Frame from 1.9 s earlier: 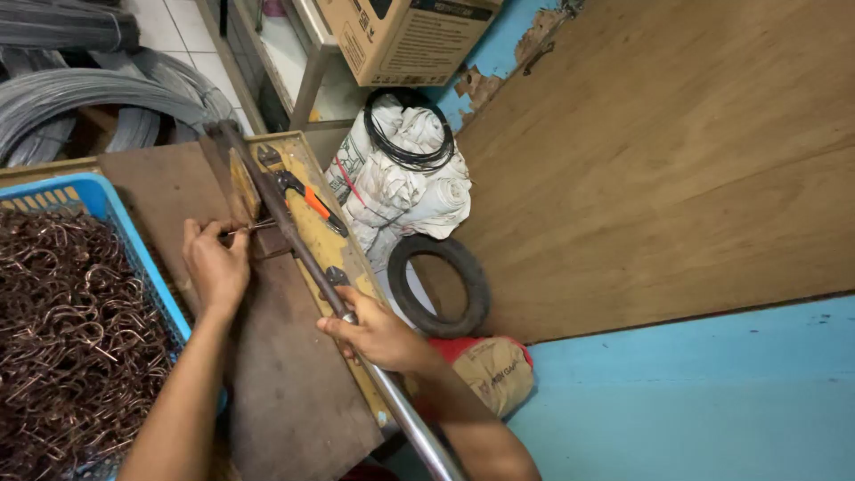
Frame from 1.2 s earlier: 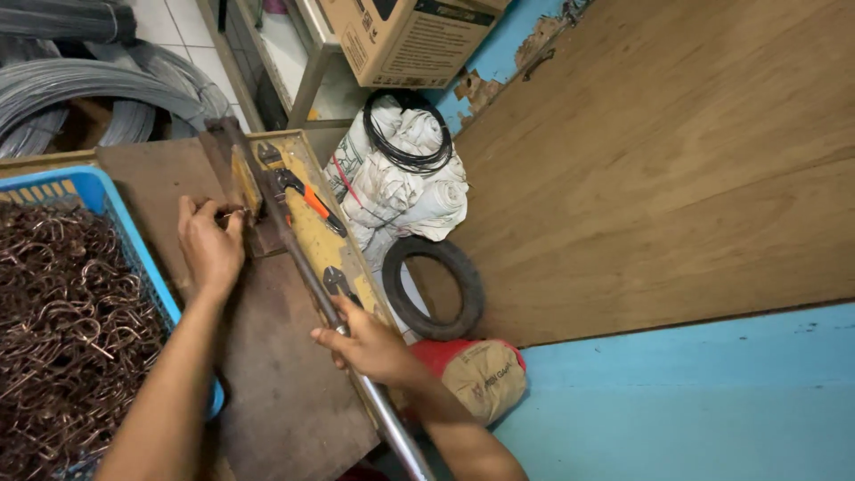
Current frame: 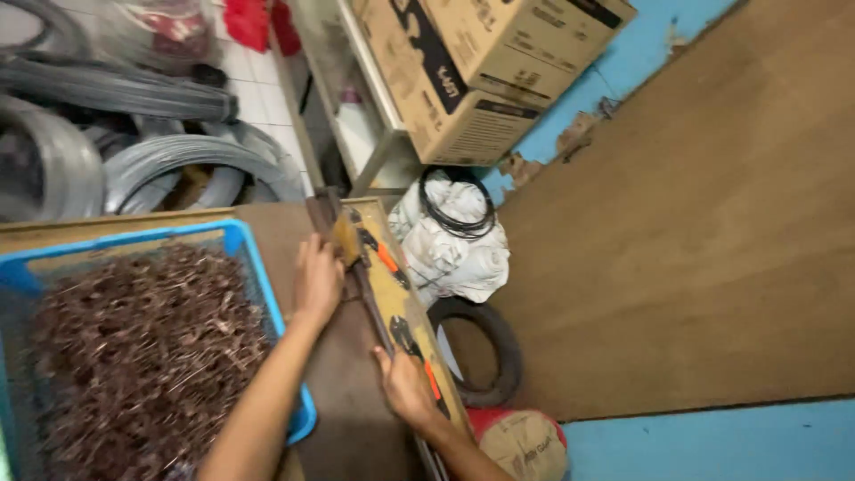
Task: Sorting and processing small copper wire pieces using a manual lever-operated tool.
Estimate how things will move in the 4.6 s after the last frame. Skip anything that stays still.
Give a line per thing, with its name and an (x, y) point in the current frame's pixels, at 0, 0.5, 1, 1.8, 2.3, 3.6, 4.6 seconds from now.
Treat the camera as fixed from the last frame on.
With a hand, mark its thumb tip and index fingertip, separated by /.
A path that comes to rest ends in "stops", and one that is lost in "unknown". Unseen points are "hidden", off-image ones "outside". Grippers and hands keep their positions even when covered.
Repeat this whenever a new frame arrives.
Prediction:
long metal lever handle: (387, 350) (390, 354) (389, 352) (395, 347) (400, 346) (387, 373) (387, 373)
small bunch of copper wire pieces: (339, 257) (336, 250) (335, 258) (334, 271) (347, 294) hidden hidden
left hand: (335, 262)/(333, 255) (331, 259)/(330, 255) (333, 262)/(330, 252) (332, 276)/(333, 270) (342, 299)/(337, 294) outside outside
right hand: (380, 353)/(392, 352) (381, 353)/(390, 365) (381, 354)/(389, 357) (384, 350)/(399, 362) (388, 343)/(394, 362) (135, 468)/(134, 430) outside

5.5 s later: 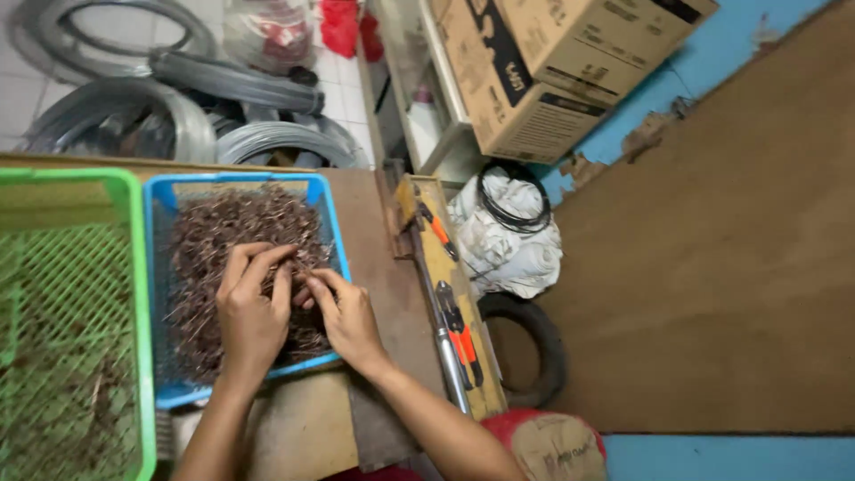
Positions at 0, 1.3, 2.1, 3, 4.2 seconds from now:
long metal lever handle: (436, 318) (435, 299) (458, 300) (435, 315) (437, 306)
small bunch of copper wire pieces: (299, 273) (371, 240) (391, 236) (388, 222) (389, 219)
left hand: (286, 270)/(294, 251) (358, 248)/(360, 243) (377, 243)/(377, 240) (387, 227)/(385, 225) (387, 221)/(387, 215)
right hand: (313, 281)/(295, 282) (424, 271)/(427, 261) (440, 286)/(435, 275) (422, 309)/(424, 300) (426, 304)/(438, 298)

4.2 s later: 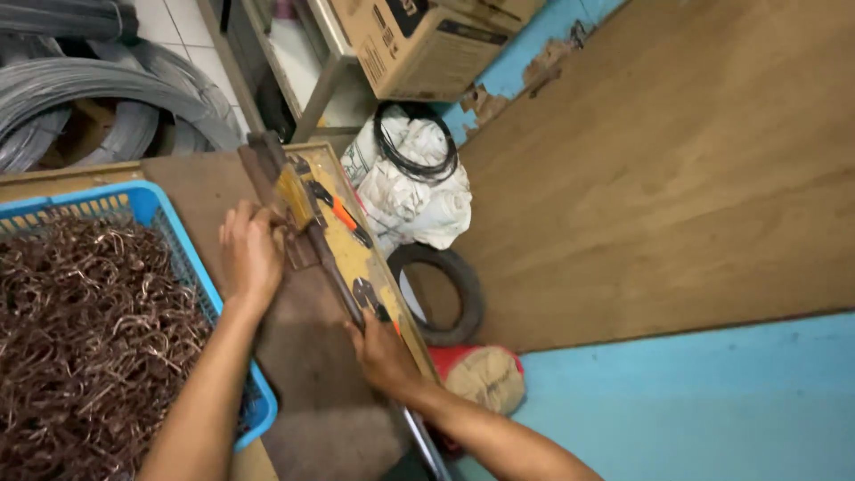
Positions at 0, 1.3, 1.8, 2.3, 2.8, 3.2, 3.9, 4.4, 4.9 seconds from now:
long metal lever handle: (363, 329) (350, 323) (362, 349) (367, 354) (358, 362) (364, 341) stops
small bunch of copper wire pieces: (281, 226) (279, 225) (295, 278) hidden hidden hidden hidden hidden hidden
left hand: (277, 230)/(276, 220) (278, 229)/(272, 222) (287, 279)/(283, 271) (209, 325)/(195, 325) (57, 423)/(4, 428) outside outside outside outside
right hand: (349, 332)/(363, 318) (342, 326)/(364, 313) (348, 356)/(363, 364) (349, 349)/(361, 321) (345, 356)/(364, 332) (196, 391)/(181, 358) outside outside outside

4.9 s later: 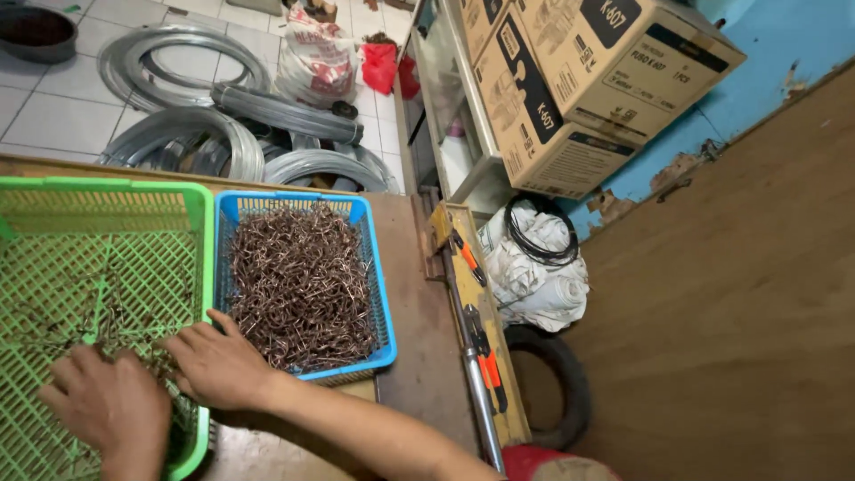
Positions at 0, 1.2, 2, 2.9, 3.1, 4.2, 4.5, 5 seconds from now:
long metal lever handle: (464, 331) (464, 331) (464, 331) (464, 331) (468, 332) (489, 314) (481, 309) (464, 330)
small bunch of copper wire pieces: hidden (204, 311) (378, 284) (431, 278) (434, 274) (433, 245) (428, 241) (428, 239)
left hand: (131, 367)/(118, 369) (200, 332)/(190, 315) (374, 298)/(377, 281) (425, 285)/(428, 272) (426, 276)/(425, 267) (424, 249)/(421, 248) (426, 244)/(424, 244) (427, 242)/(423, 241)
right hand: (179, 375)/(167, 342) (221, 316)/(218, 283) (379, 297)/(372, 264) (438, 286)/(433, 282) (452, 280)/(455, 269) (474, 278)/(465, 272) (471, 291)/(463, 283) (454, 308)/(453, 298)

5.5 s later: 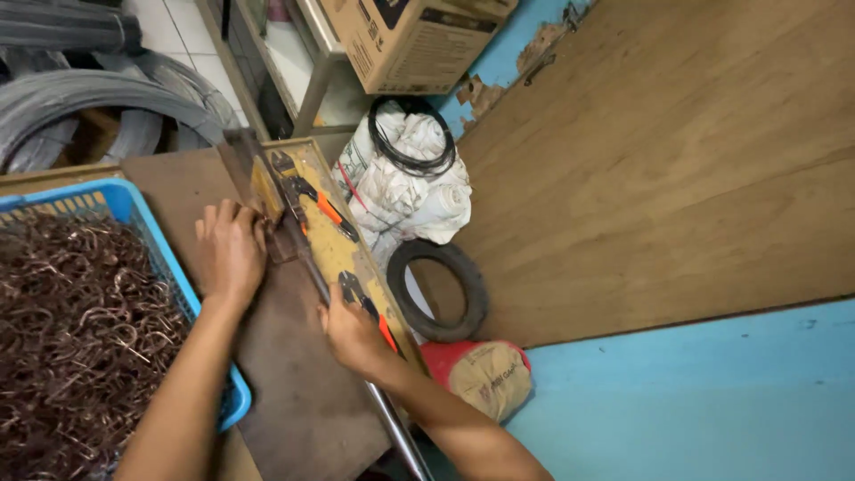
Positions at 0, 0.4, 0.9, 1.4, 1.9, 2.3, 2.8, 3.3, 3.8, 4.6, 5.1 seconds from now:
long metal lever handle: (345, 326) (347, 324) (347, 323) (347, 318) (343, 330) (352, 330) (346, 336) (342, 351) stops
small bunch of copper wire pieces: (262, 219) (268, 224) (273, 220) (276, 233) (278, 248) (281, 259) hidden hidden hidden hidden hidden
left hand: (259, 226)/(255, 225) (260, 230)/(258, 216) (268, 228)/(264, 220) (275, 226)/(277, 224) (259, 233)/(266, 221) (276, 269)/(273, 263) (145, 333)/(135, 328) outside outside outside outside
right hand: (321, 312)/(333, 293) (317, 328)/(335, 306) (311, 324)/(335, 306) (323, 316)/(341, 308) (321, 329)/(338, 303) (323, 328)/(342, 309) (326, 339)/(341, 319) (323, 339)/(337, 287) outside outside outside

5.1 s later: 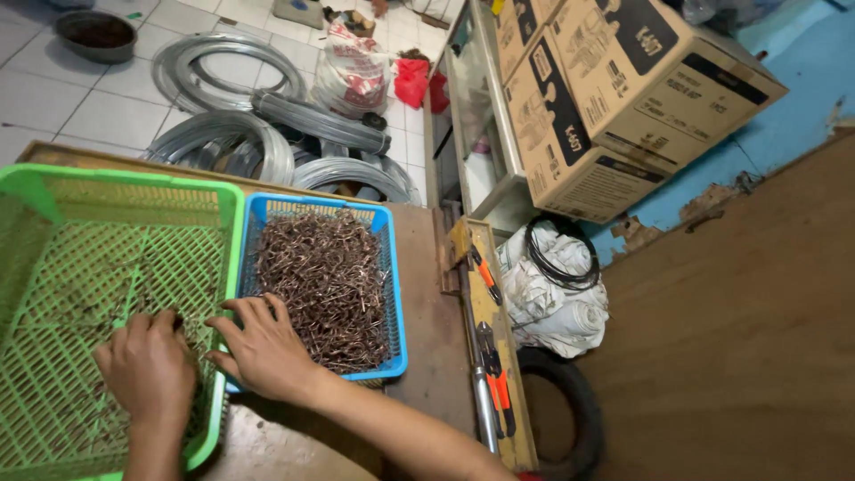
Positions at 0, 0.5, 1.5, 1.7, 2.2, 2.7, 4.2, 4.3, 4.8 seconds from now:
long metal lever handle: (474, 347) (474, 347) (477, 341) (476, 344) (506, 308) (492, 323) (478, 335) (475, 335) (473, 345)
small bunch of copper wire pieces: hidden (348, 283) (424, 269) (430, 258) (444, 268) (443, 255) stops
left hand: (172, 334)/(167, 317) (337, 296)/(337, 280) (418, 273)/(417, 271) (416, 263)/(411, 261) (431, 271)/(429, 271) (439, 256)/(438, 256) (440, 254)/(442, 253) (443, 252)/(443, 250) (443, 247)/(446, 248)
right hand: (210, 353)/(212, 319) (360, 283)/(362, 273) (468, 315)/(478, 310) (465, 321)/(461, 321) (489, 280)/(491, 286) (476, 302)/(470, 297) (468, 318)/(480, 325) (464, 322)/(480, 320) (459, 333)/(474, 329)

